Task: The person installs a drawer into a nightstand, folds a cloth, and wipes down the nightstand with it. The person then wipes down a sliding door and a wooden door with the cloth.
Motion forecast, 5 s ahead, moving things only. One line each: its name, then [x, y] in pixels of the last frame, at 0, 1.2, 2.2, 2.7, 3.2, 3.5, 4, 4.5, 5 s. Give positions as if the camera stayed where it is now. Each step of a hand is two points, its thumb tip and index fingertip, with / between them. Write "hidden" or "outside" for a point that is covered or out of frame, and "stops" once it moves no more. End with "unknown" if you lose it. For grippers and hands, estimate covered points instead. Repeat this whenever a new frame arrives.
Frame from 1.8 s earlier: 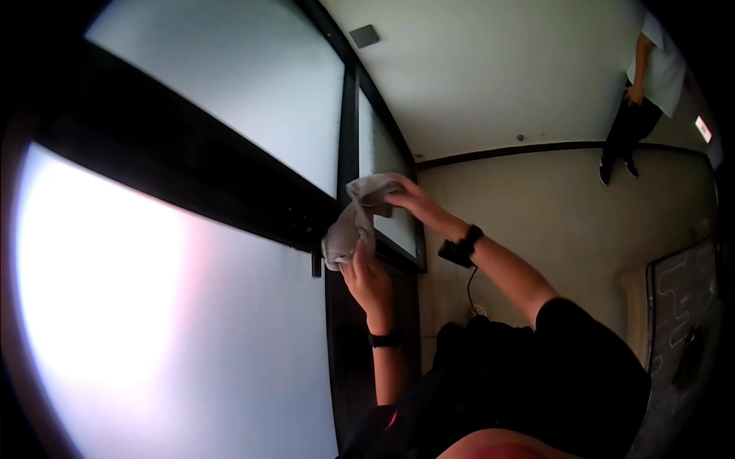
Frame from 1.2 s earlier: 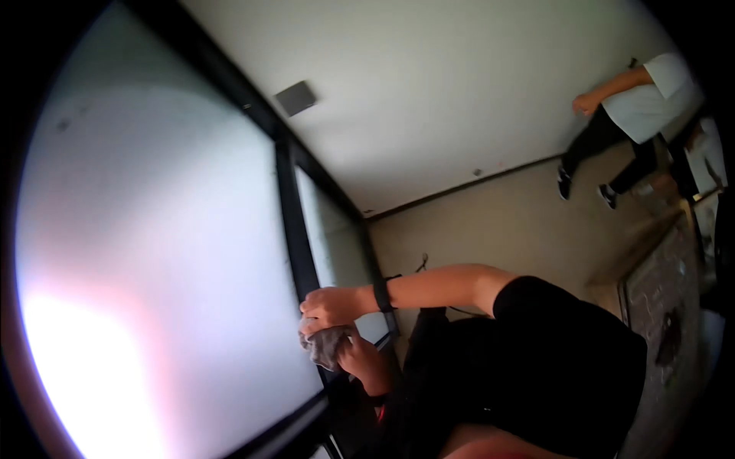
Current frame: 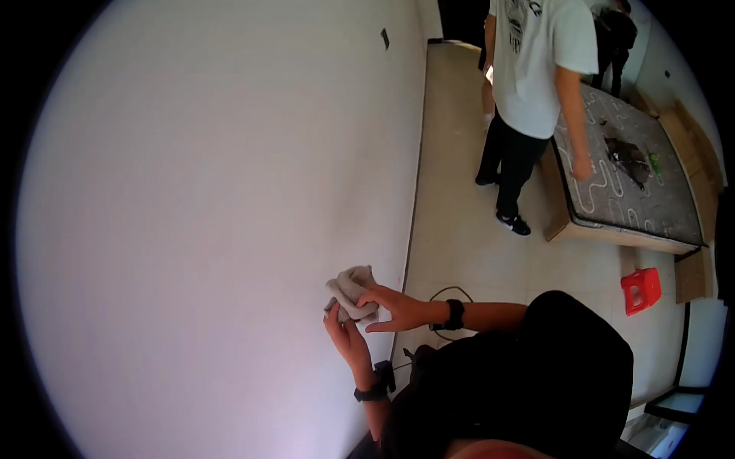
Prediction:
gray cloth: [353, 293] [383, 80] [376, 45] [405, 24] [409, 16] [420, 11] outside outside outside
dark wooden door: [462, 20] [462, 20] [462, 20] [462, 20] [462, 20] [462, 20] [462, 20] [462, 20] outside
left hand: [346, 321]/[338, 305] [366, 95]/[356, 84] [384, 50]/[383, 43] [397, 27]/[396, 27] [397, 16]/[395, 18] [410, 10]/[408, 11] outside outside outside
right hand: [369, 334]/[357, 306] [397, 79]/[397, 69] [381, 45]/[378, 43] [410, 16]/[411, 17] [418, 12]/[420, 14] [431, 10]/[433, 11] outside outside outside

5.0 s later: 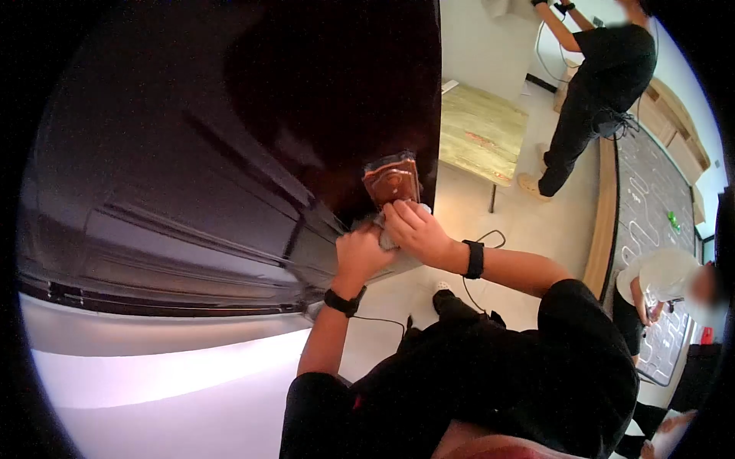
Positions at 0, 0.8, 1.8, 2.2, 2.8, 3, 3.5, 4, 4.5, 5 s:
gray cloth: [381, 232] [420, 267] [391, 330] [377, 340] [428, 356] [395, 347] [403, 392] [427, 394] [410, 335] [404, 330]
dark wooden door: [253, 155] [257, 189] [191, 212] [223, 243] [257, 289] [247, 282] [228, 294] [228, 294] [250, 278] [261, 269]
left hand: [394, 247]/[378, 232] [390, 277]/[381, 259] [367, 302]/[370, 290] [365, 320]/[368, 304] [411, 354]/[423, 352] [391, 356]/[408, 360] [357, 388]/[360, 383] [384, 383]/[377, 373] [382, 322]/[377, 312] [382, 310]/[380, 306]
right hand: [402, 238]/[388, 219] [409, 289]/[397, 279] [415, 347]/[418, 340] [408, 353]/[404, 344] [433, 364]/[448, 357] [419, 375]/[429, 365] [409, 418]/[435, 398] [466, 388]/[472, 378] [443, 335]/[457, 321] [416, 337]/[453, 324]

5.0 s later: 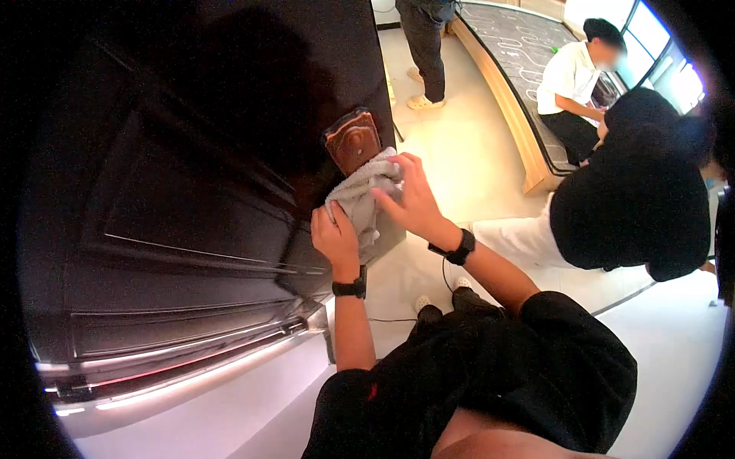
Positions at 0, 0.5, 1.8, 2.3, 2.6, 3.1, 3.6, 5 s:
gray cloth: [361, 197] [324, 162] [254, 115] [225, 142] [223, 164] [240, 176] [133, 177] [150, 317]
dark wooden door: [212, 195] [188, 170] [161, 150] [164, 162] [165, 169] [167, 175] [153, 291] [153, 291]
left hand: [333, 198]/[332, 203] [308, 170]/[304, 174] [246, 122]/[241, 116] [230, 157]/[226, 156] [229, 174]/[228, 175] [244, 182]/[244, 185] [146, 207]/[125, 220] [154, 356]/[142, 357]
right hand: [371, 189]/[388, 153] [339, 157]/[338, 144] [259, 103]/[264, 98] [228, 140]/[224, 138] [223, 153]/[221, 149] [230, 169]/[231, 158] [122, 162]/[120, 146] [139, 293]/[119, 275]

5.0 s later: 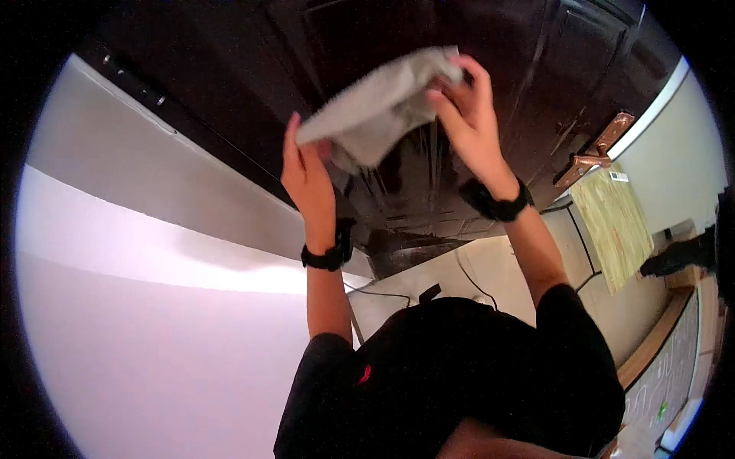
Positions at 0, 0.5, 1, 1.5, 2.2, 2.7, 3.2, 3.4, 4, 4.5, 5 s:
gray cloth: [377, 109] [328, 122] [367, 209] outside [409, 213] [421, 220] [338, 6] [425, 50] [482, 202] [597, 137] [597, 146]
dark wooden door: [413, 115] [413, 115] [413, 115] [413, 115] [413, 115] [413, 115] [413, 115] [413, 115] [413, 115] [413, 115] [445, 48]
left hand: [300, 127]/[286, 101] [335, 151]/[306, 141] [374, 219]/[352, 204] unknown
right hand: [417, 81]/[440, 37] [345, 145]/[340, 120] [387, 216]/[380, 200] unknown

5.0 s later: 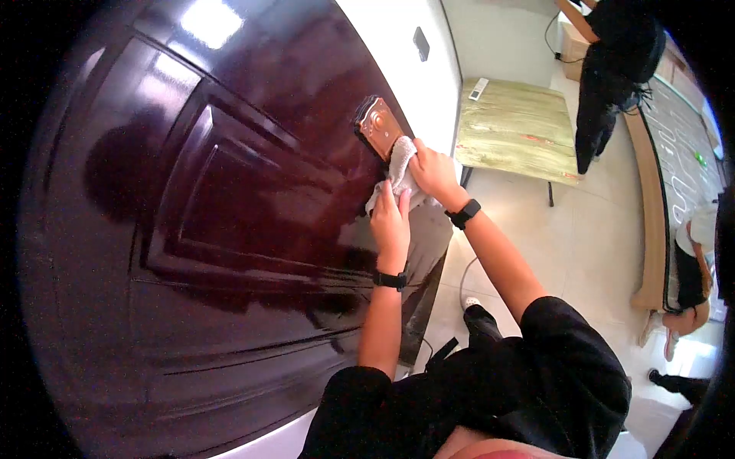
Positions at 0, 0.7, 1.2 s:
gray cloth: [399, 172] [324, 209] [283, 170]
dark wooden door: [235, 224] [215, 201] [231, 174]
left hand: [405, 189]/[387, 177] [328, 244]/[291, 219] [300, 229]/[259, 206]
right hand: [413, 151]/[418, 148] [334, 201]/[348, 162] [288, 172]/[286, 119]

